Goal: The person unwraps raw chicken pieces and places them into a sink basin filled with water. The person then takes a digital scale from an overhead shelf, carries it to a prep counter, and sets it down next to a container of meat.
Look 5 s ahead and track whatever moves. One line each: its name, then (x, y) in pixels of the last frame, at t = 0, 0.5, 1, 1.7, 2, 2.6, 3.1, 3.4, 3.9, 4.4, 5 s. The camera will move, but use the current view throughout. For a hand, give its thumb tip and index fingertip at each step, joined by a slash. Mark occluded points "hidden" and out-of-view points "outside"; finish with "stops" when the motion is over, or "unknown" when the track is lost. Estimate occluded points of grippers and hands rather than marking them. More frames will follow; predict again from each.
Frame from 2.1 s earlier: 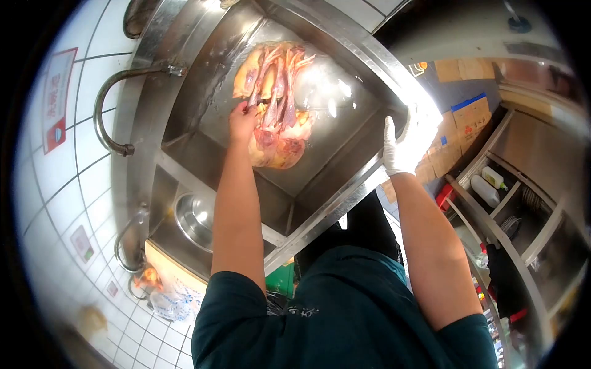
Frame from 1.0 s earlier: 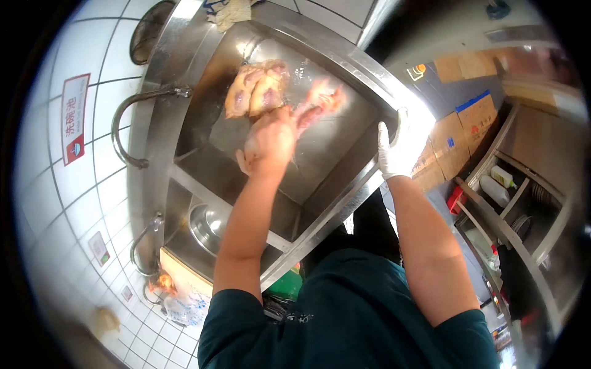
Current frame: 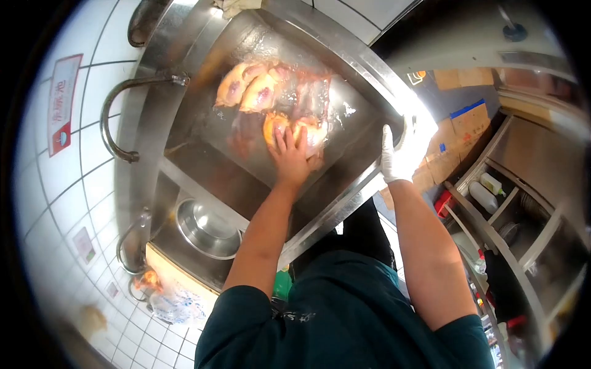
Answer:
raw split chicken with feet: (295, 131) (296, 133) (286, 142) (278, 150) (273, 152) (269, 154) (287, 160) (301, 146) (306, 155) (305, 156) (297, 161)
left hand: (316, 157)/(302, 129) (308, 164)/(302, 135) (293, 173)/(290, 146) (283, 181)/(273, 154) (301, 169)/(285, 143) (305, 135)/(287, 113) (300, 130)/(307, 124) (290, 107)/(290, 104) (301, 129)/(282, 110) (300, 118)/(289, 111) (289, 131)/(280, 135)

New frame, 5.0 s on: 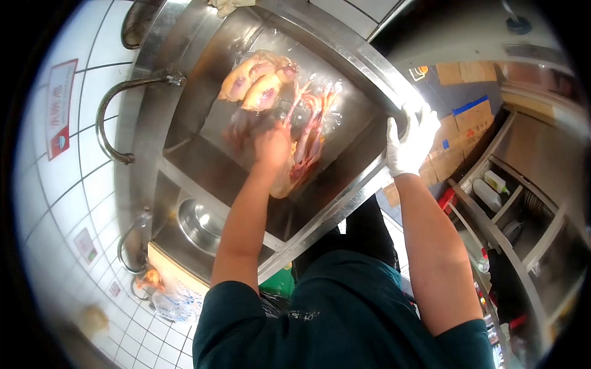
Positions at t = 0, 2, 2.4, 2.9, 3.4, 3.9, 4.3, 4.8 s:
raw split chicken with feet: (297, 159) (275, 158) (267, 188) stops
left hand: (288, 128)/(279, 132) (240, 195)/(225, 181) (238, 286)/(228, 286) (237, 309)/(231, 314) (302, 300)/(302, 300) (345, 301)/(344, 300) (362, 297)/(363, 298) (330, 271)/(326, 272)
right hand: (394, 122)/(407, 107) (390, 124)/(408, 111) (396, 125)/(408, 110) (349, 201)/(362, 183) (263, 234)/(252, 220) (266, 283)/(248, 275) (263, 303)/(247, 302) (255, 292)/(237, 295)

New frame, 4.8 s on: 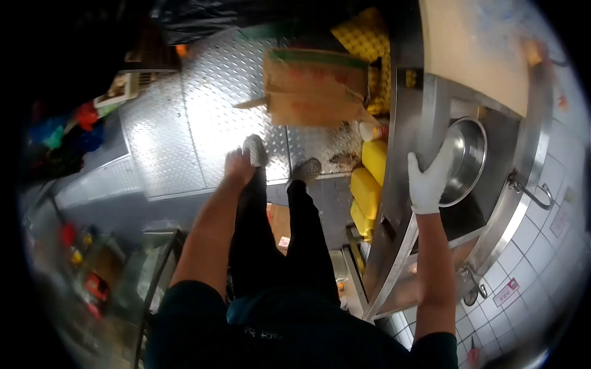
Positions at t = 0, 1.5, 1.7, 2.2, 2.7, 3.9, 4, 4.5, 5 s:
brown cardboard box with red print: (314, 88) (320, 80) (316, 95) (344, 89) (360, 79) (356, 72) stops
left hand: (254, 168)/(246, 149) (278, 89)/(274, 84) (268, 104)/(261, 107) (307, 104)/(307, 106) (342, 98)/(336, 94) (304, 190)/(295, 163) (329, 194)/(328, 163) unknown
right hand: (413, 157)/(449, 141) (420, 158)/(443, 140) (418, 160)/(447, 142) (420, 165)/(446, 142) (419, 159)/(443, 139) (451, 218)/(493, 195) (480, 278)/(512, 256) outside unknown

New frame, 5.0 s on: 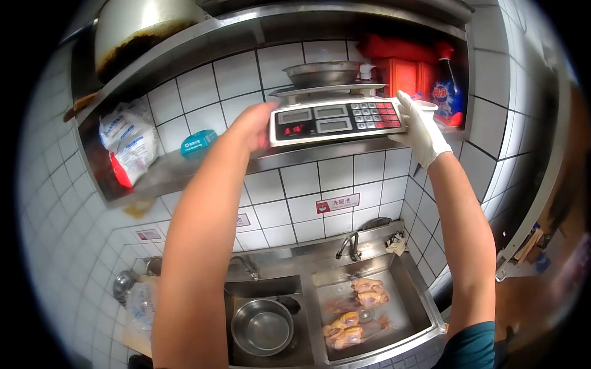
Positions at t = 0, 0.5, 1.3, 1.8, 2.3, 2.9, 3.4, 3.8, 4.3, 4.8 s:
digital scale: (334, 115) (301, 122) (225, 196) (184, 277) (173, 366) outside outside outside hidden hidden
shallow steel bowl: (323, 74) (283, 69) (205, 108) (260, 75) hidden hidden hidden hidden hidden hidden
left hand: (276, 106)/(284, 116) (226, 116)/(245, 130) (116, 207)/(143, 193) (104, 321)/(123, 303) outside outside outside outside unknown
right hand: (397, 93)/(392, 101) (384, 96)/(375, 106) (225, 87)/(255, 70) (258, 63)/(287, 67) (284, 114)/(305, 82) (174, 341)/(173, 348) outside outside unknown

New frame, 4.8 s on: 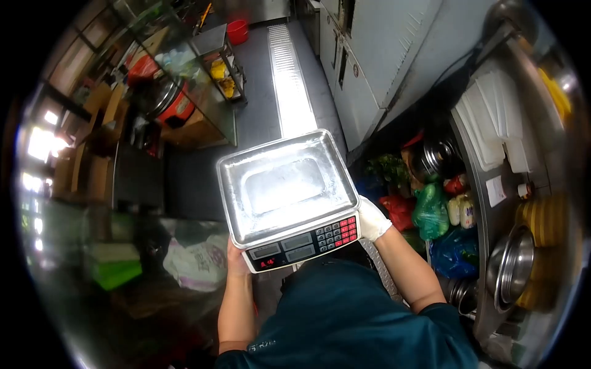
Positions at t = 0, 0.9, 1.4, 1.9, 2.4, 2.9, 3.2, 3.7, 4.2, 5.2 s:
digital scale: (288, 199) (216, 120) (245, 32) (266, 8) outside outside outside (340, 2) (339, 0) outside
left hand: (239, 242)/(247, 219) (191, 112)/(202, 110) (221, 25)/(223, 26) outside outside outside outside outside outside outside
right hand: (341, 197)/(329, 196) (228, 78)/(228, 85) (268, 10)/(264, 13) outside outside outside outside outside/(338, 2) outside/(337, 1) outside

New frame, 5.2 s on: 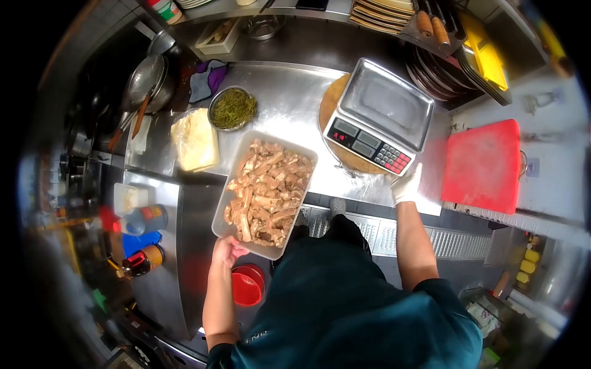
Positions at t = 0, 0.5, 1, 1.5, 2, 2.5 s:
clear plastic container of meat: (265, 193) (258, 196) (300, 231) (405, 222) (445, 179) (436, 166)
left hand: (236, 240)/(240, 231) (229, 238)/(233, 228) (245, 259)/(247, 245) (359, 244)/(359, 237) (413, 229)/(413, 222) (256, 165)/(258, 163)
right hand: (417, 165)/(401, 157) (299, 169)/(309, 182) (342, 227)/(339, 231) (441, 221)/(435, 225) (444, 241)/(423, 236) (454, 221)/(431, 207)

